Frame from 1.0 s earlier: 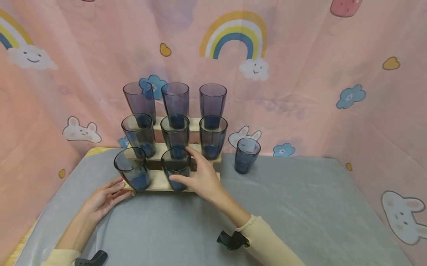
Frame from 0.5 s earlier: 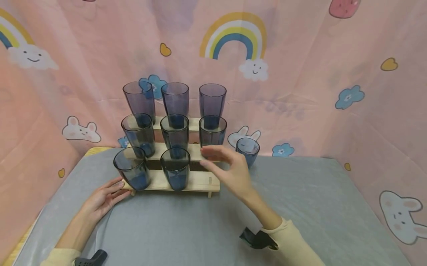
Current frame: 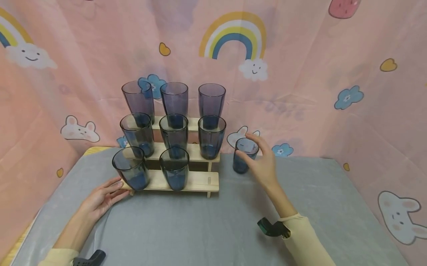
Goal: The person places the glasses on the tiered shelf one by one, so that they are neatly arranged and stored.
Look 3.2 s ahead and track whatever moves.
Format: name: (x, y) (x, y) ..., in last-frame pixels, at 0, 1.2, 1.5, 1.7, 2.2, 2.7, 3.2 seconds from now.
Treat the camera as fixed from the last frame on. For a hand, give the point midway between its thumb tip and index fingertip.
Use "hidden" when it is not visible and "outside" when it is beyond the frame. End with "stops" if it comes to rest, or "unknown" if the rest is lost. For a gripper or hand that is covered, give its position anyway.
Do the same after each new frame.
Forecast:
short blue-gray glass: (245, 155) (243, 156) (241, 156) (237, 158) (229, 162) (213, 170) (209, 169)
right hand: (248, 143) (251, 148) (249, 148) (247, 151) (236, 155) (220, 162) (216, 161)

